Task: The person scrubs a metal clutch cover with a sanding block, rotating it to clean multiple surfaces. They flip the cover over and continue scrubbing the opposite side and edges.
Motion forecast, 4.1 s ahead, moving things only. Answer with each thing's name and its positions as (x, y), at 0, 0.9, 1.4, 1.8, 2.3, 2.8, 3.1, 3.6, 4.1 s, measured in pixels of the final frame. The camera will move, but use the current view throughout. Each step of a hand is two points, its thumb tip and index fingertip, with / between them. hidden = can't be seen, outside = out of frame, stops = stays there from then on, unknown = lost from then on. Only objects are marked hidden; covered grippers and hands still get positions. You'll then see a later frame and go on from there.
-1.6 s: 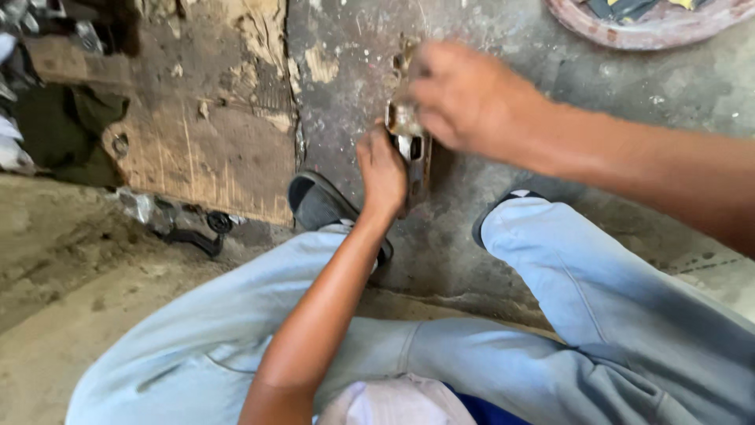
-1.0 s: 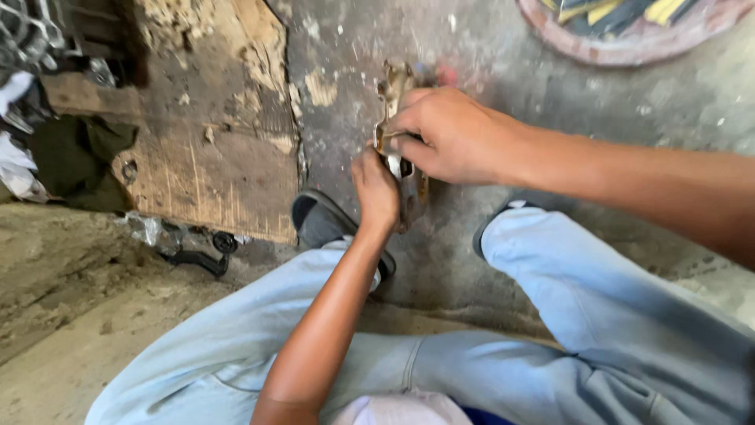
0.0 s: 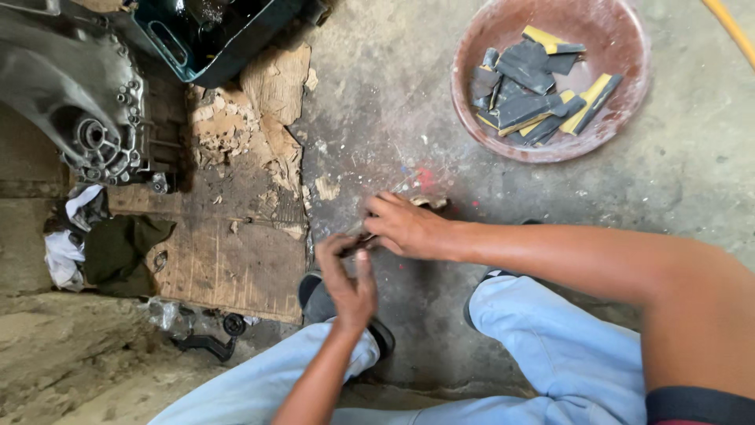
metal clutch cover: (383, 230) (401, 225) (417, 232) (423, 234) (400, 253) (421, 253) (427, 251) (407, 236) (416, 240)
left hand: (366, 253)/(348, 237) (372, 260)/(359, 242) (391, 274)/(385, 237) (399, 277)/(394, 241) (397, 265)/(399, 242) (418, 277)/(424, 256) (418, 269)/(421, 249) (409, 252)/(393, 228) (398, 267)/(386, 235)
right hand: (379, 245)/(372, 230) (379, 266)/(381, 260) (409, 276)/(407, 271) (406, 275)/(404, 270) (425, 279)/(421, 279) (465, 272)/(452, 268) (470, 289)/(465, 278) (444, 250)/(435, 242) (414, 193)/(408, 193)

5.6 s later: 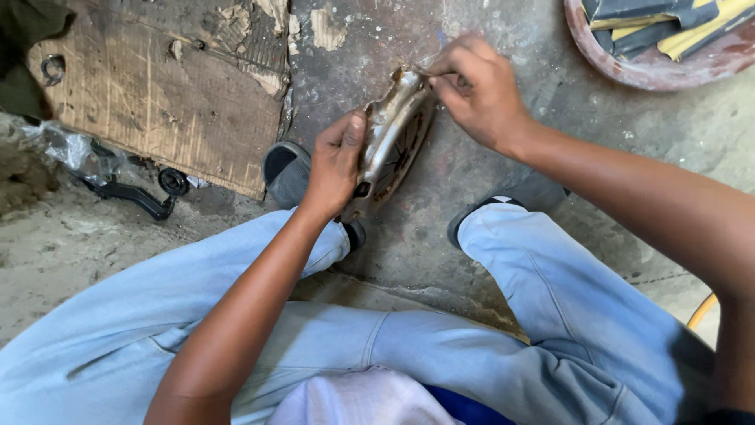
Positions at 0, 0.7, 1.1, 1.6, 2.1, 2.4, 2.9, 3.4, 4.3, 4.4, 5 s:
metal clutch cover: (393, 139) (387, 149) (378, 147) (391, 139) (391, 141) (393, 138) (397, 139) (398, 146) (431, 166) (430, 162) (411, 161)
folded sandpaper piece: (439, 74) hidden hidden (427, 83) (440, 86) (453, 82) (455, 83) (451, 91) (460, 146) (460, 143) hidden
left hand: (360, 119)/(375, 131) (385, 147)/(377, 123) (327, 109)/(349, 123) (339, 108)/(366, 122) (347, 106)/(375, 122) (349, 104)/(375, 124) (356, 105)/(380, 120) (363, 113)/(386, 135) (447, 192)/(419, 175) (446, 188)/(417, 169) (418, 180)/(387, 155)
right hand: (435, 82)/(436, 72) (414, 105)/(405, 94) (422, 111)/(415, 97) (436, 95)/(427, 81) (427, 99)/(437, 76) (445, 84)/(447, 75) (445, 79)/(447, 72) (447, 87)/(429, 80) (483, 175)/(463, 160) (482, 164)/(460, 152) (454, 154)/(432, 146)

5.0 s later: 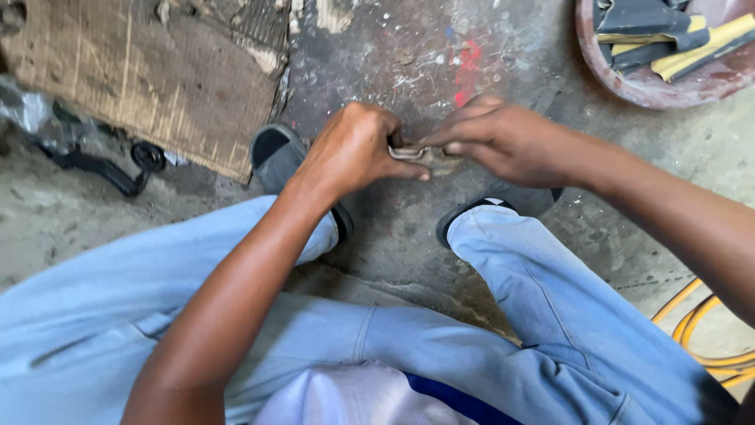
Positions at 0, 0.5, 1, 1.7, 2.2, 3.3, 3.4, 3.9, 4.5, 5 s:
metal clutch cover: (413, 156) (398, 148) (387, 152) (393, 136) (384, 150) (353, 95) (348, 93) (360, 99) (365, 104) (367, 105)
folded sandpaper piece: hidden hidden hidden hidden hidden (483, 25) (473, 31) (428, 50) (451, 54) (433, 89)
left hand: (419, 176)/(389, 148) (403, 168)/(377, 139) (381, 112)/(349, 119) (375, 86)/(367, 91) (371, 94)/(355, 111) (268, 44)/(278, 72) (261, 45)/(269, 75) (276, 52)/(283, 76) (298, 55)/(292, 80) (304, 54)/(296, 76)
right hand: (458, 152)/(436, 143) (434, 148)/(407, 131) (416, 159)/(392, 133) (415, 137)/(394, 114) (419, 143)/(395, 126) (475, 36)/(470, 5) (468, 41)/(462, 12) (430, 60)/(423, 45) (439, 61)/(433, 36) (421, 107)/(417, 76)

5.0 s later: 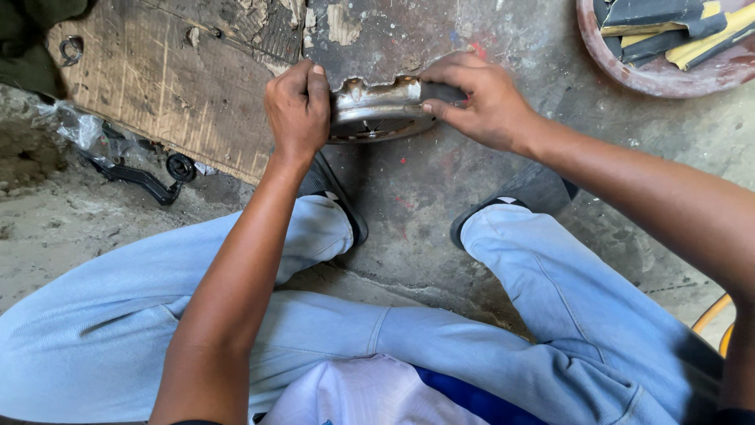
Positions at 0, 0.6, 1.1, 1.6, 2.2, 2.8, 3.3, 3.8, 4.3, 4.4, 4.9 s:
metal clutch cover: (377, 110) (379, 108) (383, 110) (411, 88) (404, 87) (409, 87) (406, 87) (408, 86) (403, 88) (405, 89) (410, 91)
folded sandpaper piece: (440, 91) (438, 93) (462, 68) (494, 32) (457, 30) (459, 19) (452, 22) (451, 21) (436, 13) (440, 12) hidden
left hand: (317, 65)/(310, 86) (318, 63)/(311, 88) (319, 64)/(318, 87) (373, 32)/(373, 54) (360, 18)/(361, 44) (370, 19)/(369, 50) (370, 20)/(371, 51) (371, 21)/(368, 51) (361, 19)/(363, 50) (365, 20)/(366, 51) (376, 28)/(369, 54)
right hand: (429, 109)/(425, 79) (430, 112)/(427, 71) (458, 77)/(456, 47) (476, 32)/(479, 21) (443, 26)/(450, 19) (444, 14)/(450, 14) (443, 13)/(453, 19) (441, 20)/(449, 7) (455, 34)/(446, 16) (458, 32)/(453, 17) (452, 25)/(461, 27)

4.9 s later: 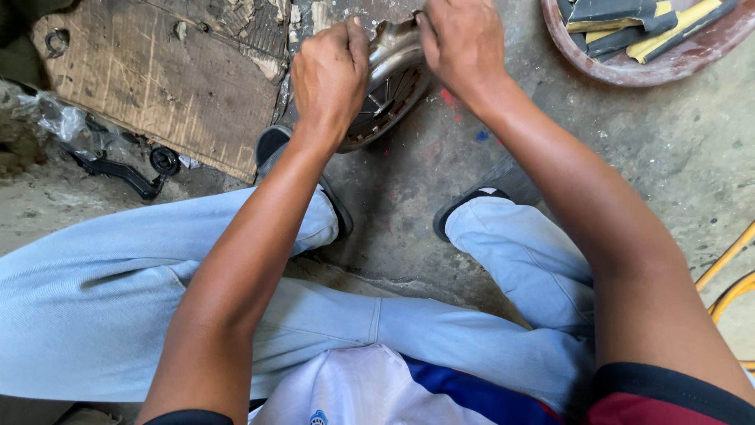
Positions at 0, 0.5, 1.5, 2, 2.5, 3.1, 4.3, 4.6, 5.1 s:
metal clutch cover: (389, 80) (389, 80) (385, 79) (375, 78) (370, 79) (377, 83) (385, 90) (393, 86) (395, 91)
folded sandpaper piece: hidden hidden hidden hidden hidden (404, 31) (406, 37) (410, 47) (416, 54)
left hand: (356, 19)/(350, 46) (355, 16)/(351, 45) (349, 15)/(348, 43) (327, 9)/(325, 35) (318, 13)/(320, 40) (344, 14)/(345, 38) (359, 22)/(360, 48) (365, 27)/(368, 53) (372, 29)/(371, 51)
right hand: (428, 21)/(436, 23) (419, 17)/(425, 17) (421, 16)/(434, 25) (441, 7)/(439, 32) outside/(449, 17) (386, 28)/(399, 20) (393, 33)/(401, 21) (399, 33)/(411, 28) (411, 47)/(419, 51)

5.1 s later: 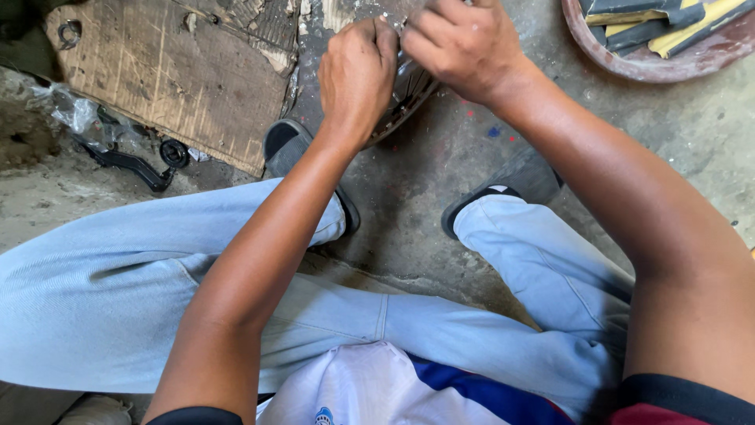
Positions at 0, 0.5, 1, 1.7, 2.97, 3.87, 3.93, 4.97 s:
metal clutch cover: (406, 85) (420, 73) (399, 72) (394, 71) (398, 74) (401, 70) (396, 74) (383, 71)
folded sandpaper piece: (428, 46) (433, 53) (449, 36) (436, 19) (438, 17) (447, 12) (439, 27) hidden
left hand: (383, 20)/(382, 44) (395, 30)/(389, 49) (367, 11)/(363, 34) (364, 6)/(366, 27) (372, 8)/(370, 31) (368, 9)/(366, 28) (367, 8)/(365, 28) (351, 11)/(349, 37)
right hand: (423, 39)/(432, 43) (425, 30)/(435, 31) (432, 13)/(429, 13) (421, 16)/outside (418, 18)/(419, 3) (430, 19)/outside (429, 30)/(429, 17) (432, 35)/(424, 25)

